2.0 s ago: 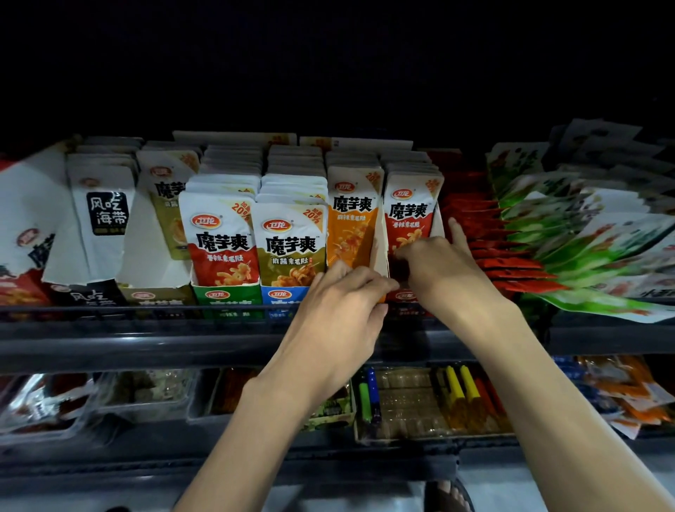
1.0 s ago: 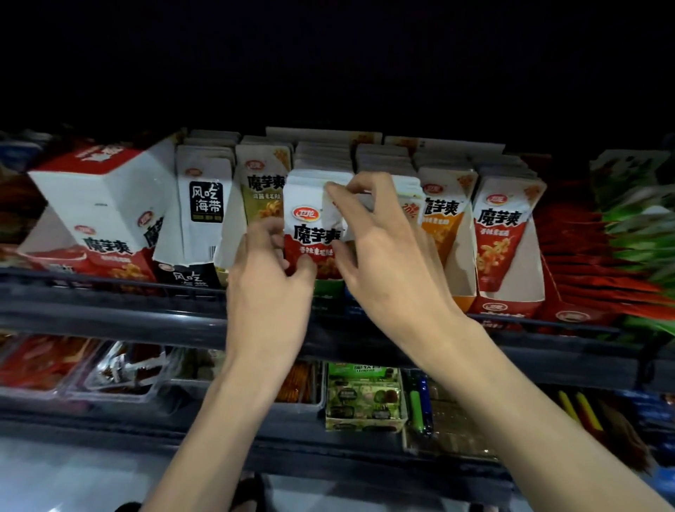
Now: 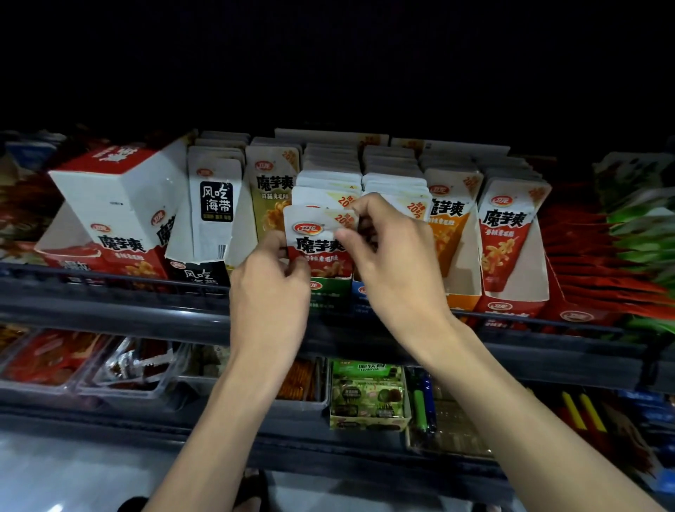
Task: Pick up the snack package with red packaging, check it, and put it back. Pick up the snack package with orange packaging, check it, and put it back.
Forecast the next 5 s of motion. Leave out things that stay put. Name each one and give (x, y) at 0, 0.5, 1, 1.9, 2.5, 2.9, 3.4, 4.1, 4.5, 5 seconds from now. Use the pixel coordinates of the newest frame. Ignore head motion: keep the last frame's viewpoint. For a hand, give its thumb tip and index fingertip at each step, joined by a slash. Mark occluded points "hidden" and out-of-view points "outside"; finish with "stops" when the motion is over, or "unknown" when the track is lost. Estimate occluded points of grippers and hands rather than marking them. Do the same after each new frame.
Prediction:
red konjac snack packet: (320, 243) (387, 189) (419, 217) (639, 175) (521, 239) (511, 235) (523, 240) stops
left hand: (299, 253)/(304, 245) (331, 224)/(334, 265) (372, 239)/(365, 276) (487, 300)/(488, 276) (482, 307)/(490, 282) (483, 308)/(489, 282) (476, 297)/(486, 282) (303, 239)/(298, 219) (308, 244)/(296, 228) (307, 240)/(297, 226)
right hand: (338, 226)/(345, 218) (430, 137)/(428, 132) (457, 150)/(455, 142) (651, 123)/(674, 107) (529, 223)/(534, 191) (532, 252)/(523, 188) (523, 218)/(524, 165) (338, 249)/(339, 193) (342, 239)/(341, 198) (354, 212)/(357, 211)

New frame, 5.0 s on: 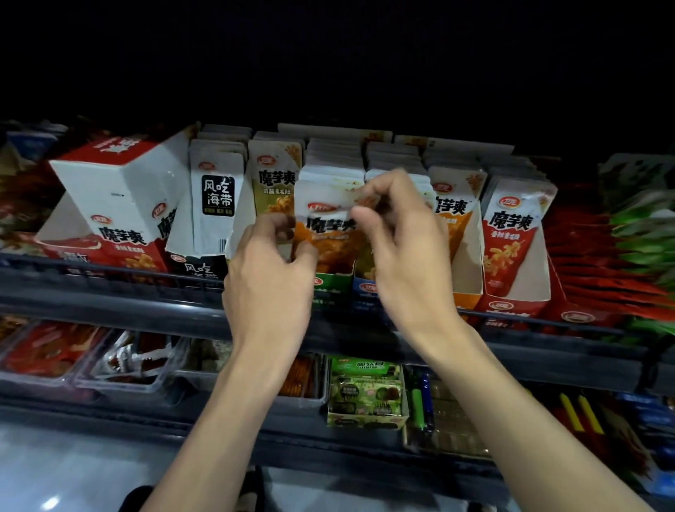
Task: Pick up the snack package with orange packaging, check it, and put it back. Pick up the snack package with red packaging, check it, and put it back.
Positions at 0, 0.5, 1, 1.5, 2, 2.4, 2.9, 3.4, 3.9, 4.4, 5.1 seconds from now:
orange konjac snack packet: (327, 230) (443, 173) (505, 205) (507, 203) (562, 161) (538, 172) (452, 232) (446, 225) (465, 226) stops
left hand: (308, 235)/(299, 221) (379, 224)/(369, 269) (438, 243)/(434, 293) (440, 250)/(434, 281) (423, 285)/(426, 270) (419, 291)/(422, 284) (423, 291)/(426, 281) (425, 291)/(429, 280) (424, 291)/(429, 279) (401, 278)/(413, 273) (304, 271)/(301, 272)
right hand: (356, 208)/(360, 206) (501, 110)/(497, 100) (528, 126)/(506, 127) (521, 140)/(508, 138) (596, 113)/(638, 88) (564, 135)/(592, 117) (464, 219)/(461, 187) (454, 245)/(442, 225) (434, 252)/(431, 217) (467, 228)/(448, 205) (350, 235)/(351, 185)

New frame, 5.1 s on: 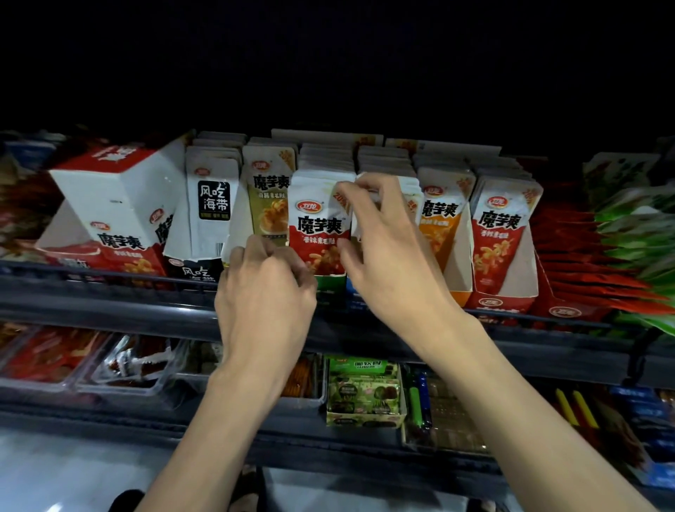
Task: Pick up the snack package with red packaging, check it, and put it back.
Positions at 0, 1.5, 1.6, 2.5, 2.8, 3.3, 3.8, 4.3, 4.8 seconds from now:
red konjac snack packet: (319, 227) (413, 215) (416, 216) (557, 233) (529, 243) (531, 239) (537, 234) (523, 241) (523, 241)
left hand: (298, 273)/(296, 274) (371, 254)/(348, 300) (383, 260)/(355, 299) (474, 303)/(481, 279) (466, 306)/(474, 283) (468, 306)/(476, 283) (466, 303)/(473, 287) (465, 302)/(474, 288) (316, 239)/(321, 233)
right hand: (342, 237)/(342, 188) (439, 149)/(431, 153) (434, 160)/(434, 156) (549, 186)/(568, 176) (513, 236)/(521, 190) (534, 248)/(535, 179) (489, 259)/(481, 260) (491, 258)/(482, 252) (406, 204)/(400, 175)

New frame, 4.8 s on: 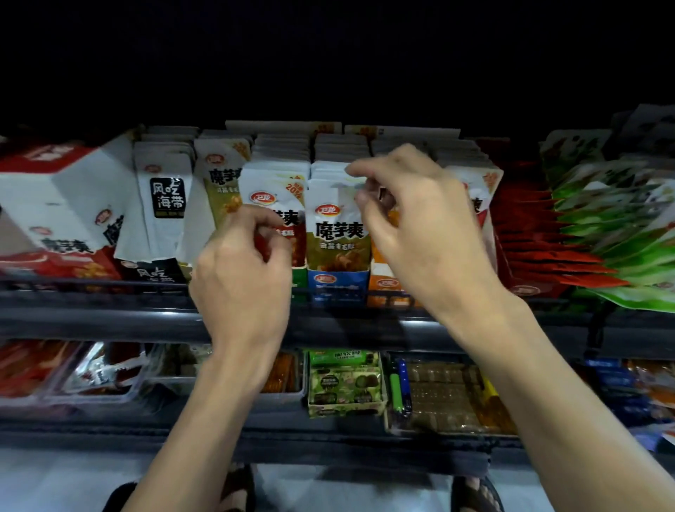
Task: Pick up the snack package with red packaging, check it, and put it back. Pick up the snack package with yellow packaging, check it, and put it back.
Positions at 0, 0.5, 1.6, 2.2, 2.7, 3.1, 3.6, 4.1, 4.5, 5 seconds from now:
red konjac snack packet: (274, 214) (274, 224) (314, 193) (388, 203) (433, 210) (547, 138) (481, 204) (452, 223) (447, 219) (465, 210)
left hand: (268, 231)/(274, 225) (254, 245)/(257, 252) (268, 211)/(268, 242) (358, 222)/(350, 244) (410, 251)/(391, 273) (434, 277)/(436, 264) (432, 293)/(436, 266) (433, 296)/(439, 266) (435, 294)/(443, 263) (330, 236)/(345, 222)
right hand: (355, 190)/(349, 161) (293, 222)/(290, 188) (354, 92)/(349, 92) (413, 136)/(403, 138) (443, 156)/(444, 144) (576, 95)/(628, 79) (500, 164)/(527, 147) (480, 229)/(483, 164) (469, 242)/(463, 206) (414, 170)/(401, 156)

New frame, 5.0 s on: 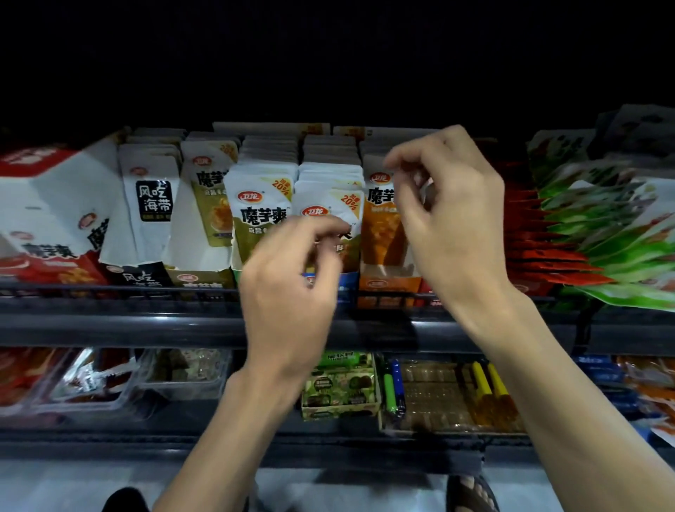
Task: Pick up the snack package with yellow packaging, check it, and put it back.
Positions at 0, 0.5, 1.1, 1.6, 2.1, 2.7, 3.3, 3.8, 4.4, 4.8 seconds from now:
yellow konjac snack packet: (260, 216) (260, 216) (261, 235) (275, 166) (271, 202) (251, 203) (178, 120) (197, 188) (198, 209) (193, 175)
left hand: (316, 238)/(332, 223) (245, 258)/(253, 262) (239, 243)/(216, 229) (219, 209)/(238, 243) (211, 211)/(222, 256) (189, 208)/(206, 253) (145, 220)/(130, 210) (183, 254)/(173, 262) (184, 244)/(172, 253) (182, 244)/(166, 244)
right hand: (400, 170)/(387, 157) (283, 213)/(281, 174) (278, 220)/(271, 198) (299, 118)/(292, 113) (301, 124)/(288, 125) (257, 162)/(270, 150) (177, 87)/(190, 61) (210, 149)/(197, 137) (207, 187)/(185, 175) (203, 201)/(196, 196)

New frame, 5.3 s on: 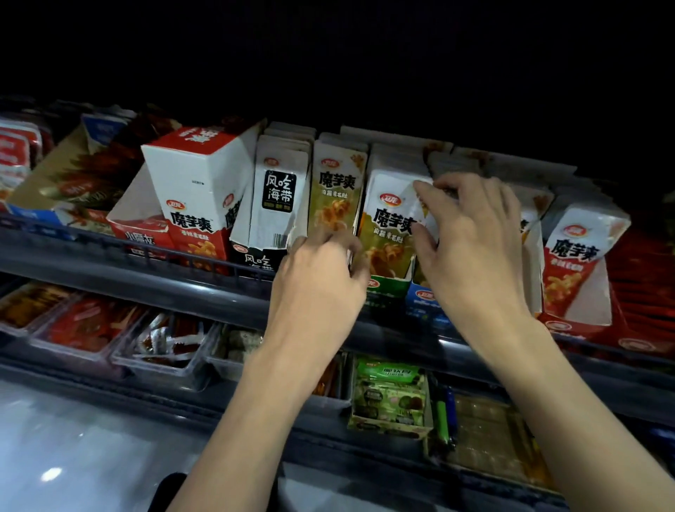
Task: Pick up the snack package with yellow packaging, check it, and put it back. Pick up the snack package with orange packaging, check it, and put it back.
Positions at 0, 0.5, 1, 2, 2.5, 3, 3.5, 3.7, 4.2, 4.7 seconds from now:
yellow konjac snack packet: (389, 227) (412, 237) (472, 178) (438, 209) (373, 191) (334, 131) (323, 195) (322, 195) (325, 194) (330, 188)
left hand: (365, 254)/(362, 247) (372, 255)/(357, 231) (378, 216)/(369, 220) (368, 207)/(368, 254) (322, 188)/(339, 233) (297, 229)/(289, 217) (303, 241)/(293, 251) (303, 242)/(294, 251) (306, 244)/(292, 251) (362, 244)/(363, 236)
right hand: (425, 219)/(429, 182) (418, 213)/(419, 195) (476, 137)/(468, 125) (463, 158)/(471, 138) (386, 153)/(395, 87) (352, 98)/(359, 61) (346, 169)/(336, 161) (347, 166)/(336, 156) (357, 180)/(334, 150) (425, 169)/(428, 137)

